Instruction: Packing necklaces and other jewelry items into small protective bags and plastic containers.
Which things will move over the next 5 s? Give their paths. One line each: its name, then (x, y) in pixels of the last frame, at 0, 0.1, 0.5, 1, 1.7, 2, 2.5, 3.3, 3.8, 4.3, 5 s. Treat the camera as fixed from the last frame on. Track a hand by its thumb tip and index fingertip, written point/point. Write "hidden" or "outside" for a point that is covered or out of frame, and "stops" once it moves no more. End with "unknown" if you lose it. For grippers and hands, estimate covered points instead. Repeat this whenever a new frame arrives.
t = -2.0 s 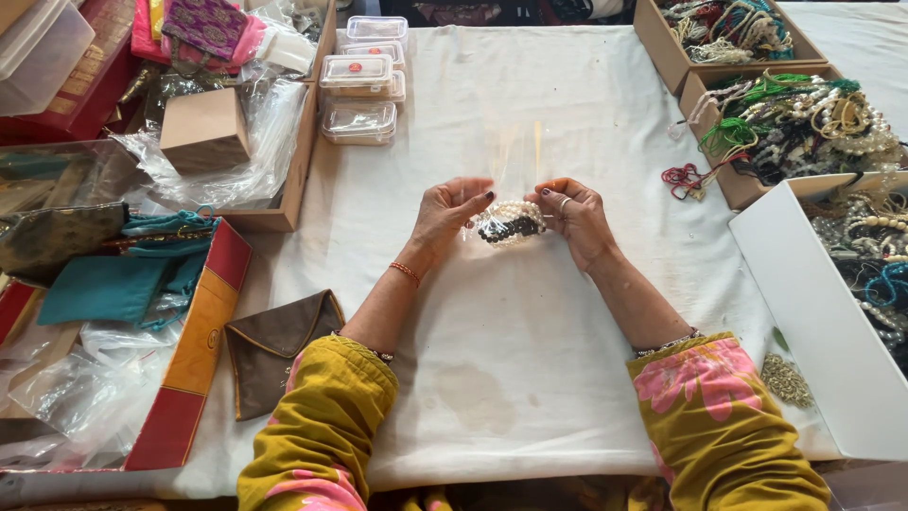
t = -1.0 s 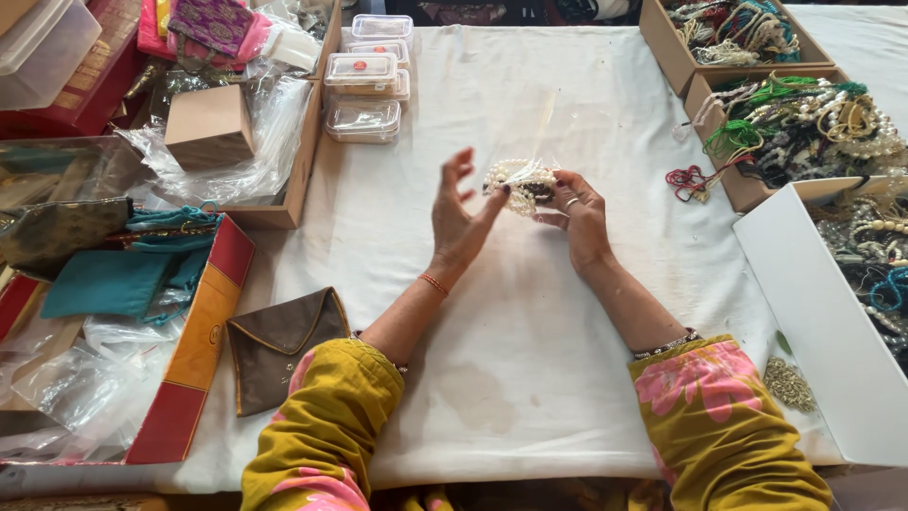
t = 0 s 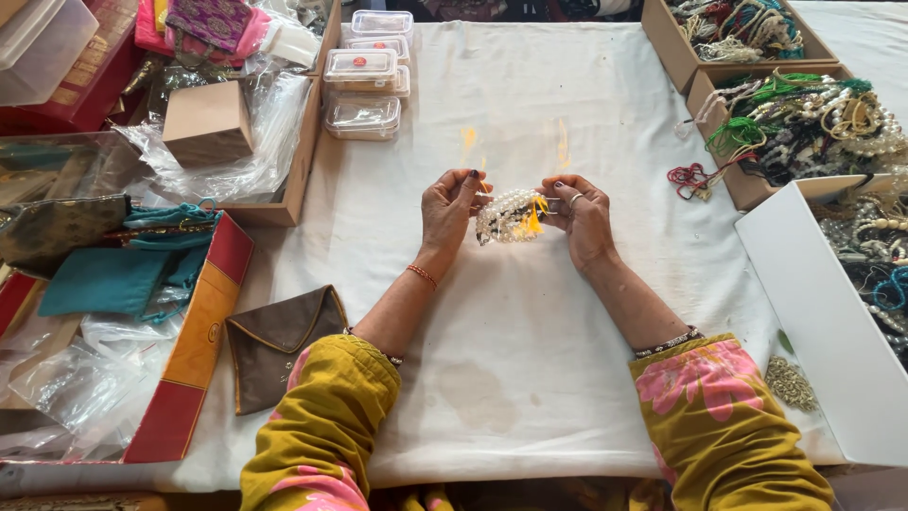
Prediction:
clear plastic bag with white and black bead necklace: (511, 212) (512, 210) (509, 224) (512, 225) (516, 221) (513, 221) (520, 165) (513, 211) (508, 211) (511, 216) (517, 203)
left hand: (474, 173)/(483, 177) (474, 171)/(483, 176) (498, 194)/(497, 178) (491, 199)/(493, 191) (484, 208)/(492, 203) (488, 199)/(488, 179) (483, 167)/(482, 166) (494, 209)/(487, 220) (486, 201)/(478, 199) (493, 218)/(507, 187) (492, 218)/(496, 193)
right hand: (562, 184)/(548, 182) (561, 184)/(547, 182) (548, 190)/(539, 183) (548, 195)/(546, 188) (559, 198)/(558, 195) (555, 191)/(554, 189) (565, 172)/(565, 168) (548, 195)/(544, 200) (538, 192)/(544, 200) (553, 199)/(533, 176) (568, 214)/(534, 192)

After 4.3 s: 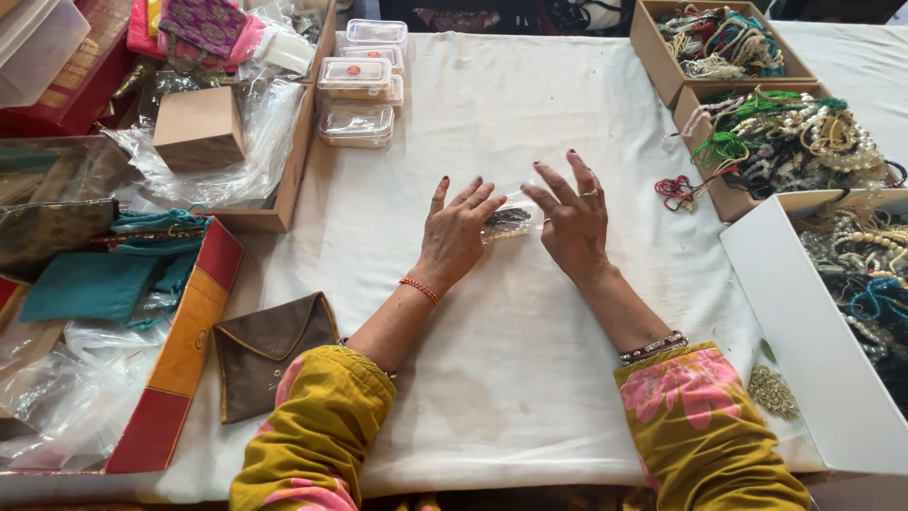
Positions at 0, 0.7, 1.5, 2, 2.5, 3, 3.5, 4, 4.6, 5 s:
clear plastic bag with white and black bead necklace: (506, 221) (513, 209) (511, 195) (513, 213) (508, 205) (504, 207) (495, 216) (492, 215) (502, 215) (495, 224)
left hand: (489, 223)/(503, 193) (488, 223)/(492, 198) (488, 212)/(489, 191) (489, 212)/(499, 198) (494, 213)/(486, 196) (487, 195)/(482, 180) (483, 195)/(475, 171) (493, 223)/(489, 182) (492, 221)/(501, 197) (483, 232)/(486, 225)
right hand: (547, 205)/(528, 182) (562, 220)/(529, 199) (539, 202)/(536, 195) (513, 223)/(519, 183) (518, 218)/(520, 192) (518, 209)/(530, 186) (499, 237)/(500, 198) (518, 221)/(506, 201) (522, 219)/(508, 196) (522, 226)/(500, 208)

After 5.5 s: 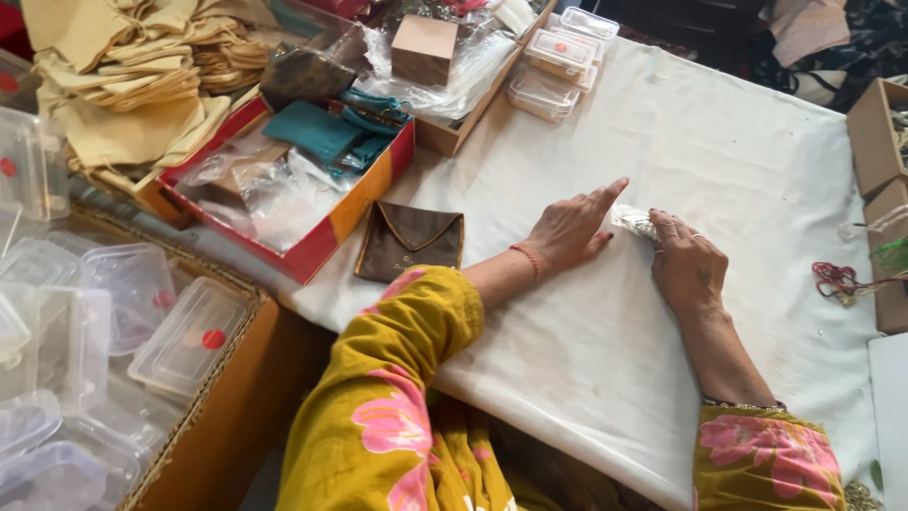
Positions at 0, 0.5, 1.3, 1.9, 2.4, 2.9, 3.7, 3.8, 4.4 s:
beige cloth drawstring pouch: hidden hidden hidden hidden hidden hidden (488, 113) (540, 137) (549, 179)
left hand: (610, 234)/(623, 176) (472, 275)/(489, 226) (227, 142)/(228, 128) (265, 109)/(271, 99) (207, 146)/(195, 132) (211, 143)/(186, 128) (451, 65)/(454, 69) (495, 76)/(500, 85) (577, 214)/(569, 206)

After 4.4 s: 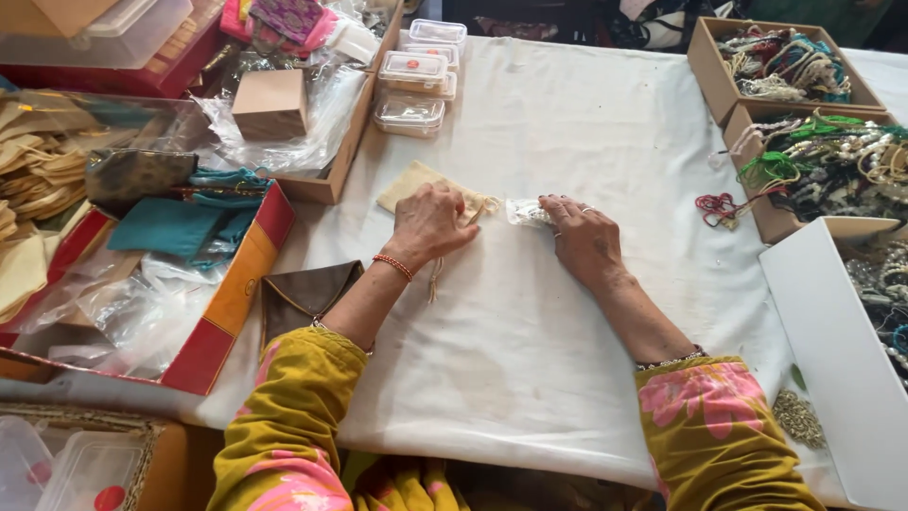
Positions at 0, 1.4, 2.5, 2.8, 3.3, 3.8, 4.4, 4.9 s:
clear plastic bag with white and black bead necklace: (529, 213) (543, 207) (517, 238) (522, 234) (521, 241) (524, 248) (531, 255) (519, 231)
beige cloth drawstring pouch: (430, 194) (457, 197) (469, 178) (464, 178) (469, 185) (477, 183) (497, 178) (468, 181)
left hand: (468, 219)/(458, 214) (479, 213)/(491, 201) (495, 214)/(506, 177) (491, 224)/(515, 183) (488, 221)/(513, 183) (491, 227)/(521, 190) (509, 242)/(538, 212) (491, 221)/(510, 183)
right hand: (556, 217)/(545, 199) (552, 201)/(546, 188) (514, 229)/(513, 203) (517, 225)/(512, 206) (515, 220)/(514, 209) (518, 219)/(523, 206) (524, 218)/(528, 207) (526, 216)/(531, 205)

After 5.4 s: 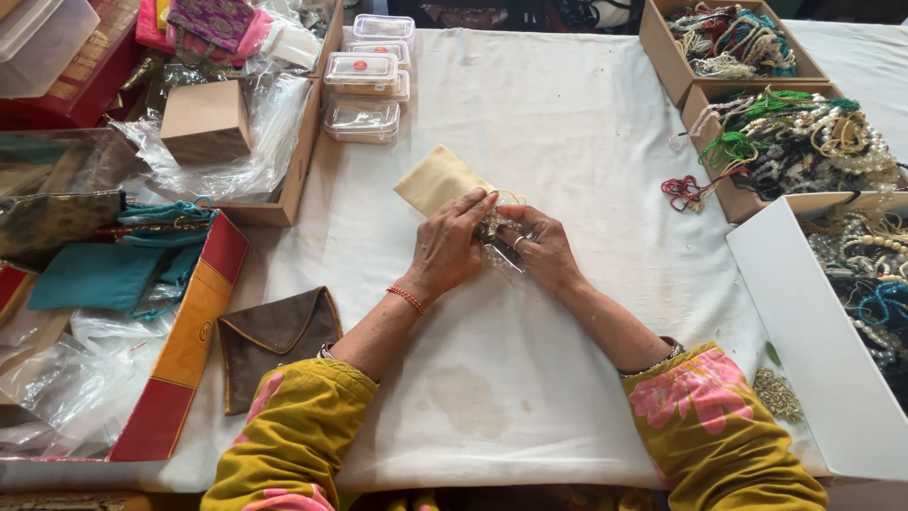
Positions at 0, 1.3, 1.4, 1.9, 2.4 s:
clear plastic bag with white and black bead necklace: (501, 241) (514, 249) (513, 245) (520, 236) (519, 231)
beige cloth drawstring pouch: (441, 185) (486, 180) (487, 175) (487, 167) (478, 168)
left hand: (471, 236)/(495, 192) (499, 229)/(502, 211) (491, 221)/(488, 202) (483, 218)/(478, 215) (492, 237)/(487, 230)
right hand: (501, 229)/(496, 214) (510, 224)/(516, 193) (514, 214)/(521, 189) (526, 213)/(539, 174) (523, 230)/(535, 173)

